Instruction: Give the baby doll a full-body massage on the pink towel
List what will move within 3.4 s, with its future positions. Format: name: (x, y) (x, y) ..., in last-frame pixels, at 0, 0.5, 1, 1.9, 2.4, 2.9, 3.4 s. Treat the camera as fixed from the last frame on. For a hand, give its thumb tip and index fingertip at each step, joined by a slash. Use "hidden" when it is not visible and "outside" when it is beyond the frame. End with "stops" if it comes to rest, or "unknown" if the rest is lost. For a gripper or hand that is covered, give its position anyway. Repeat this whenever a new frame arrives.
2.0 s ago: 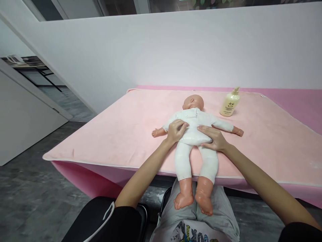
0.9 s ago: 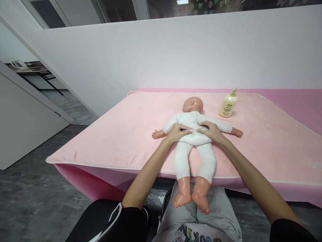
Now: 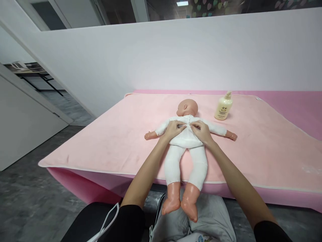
left hand: (186, 127)/(188, 126) (188, 126)/(189, 128) (185, 123)/(187, 119) (185, 122)/(186, 122) (177, 117)/(179, 114) (180, 121)/(178, 126) (181, 123)/(172, 128)
right hand: (193, 125)/(191, 124) (192, 126)/(192, 125) (192, 125)/(191, 125) (194, 121)/(193, 121) (204, 121)/(200, 119) (202, 123)/(199, 122) (202, 123)/(198, 122)

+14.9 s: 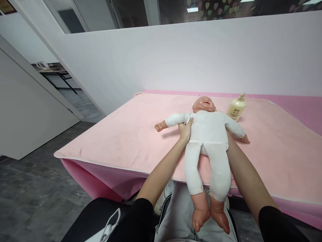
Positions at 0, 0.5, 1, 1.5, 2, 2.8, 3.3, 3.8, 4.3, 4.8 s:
left hand: (193, 118)/(188, 117) (192, 119)/(188, 120) (194, 122)/(190, 123) (193, 121)/(191, 122) (192, 123)/(189, 131) (189, 123)/(190, 130) stops

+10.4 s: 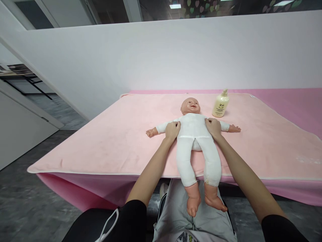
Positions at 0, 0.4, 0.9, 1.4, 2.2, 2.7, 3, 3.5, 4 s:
left hand: (179, 121)/(179, 128) (179, 121)/(180, 128) (179, 121)/(179, 128) (179, 121)/(179, 128) (179, 121)/(180, 128) (178, 121)/(179, 128) (187, 104)/(190, 111) (211, 83)/(218, 88) (210, 85)/(218, 89)

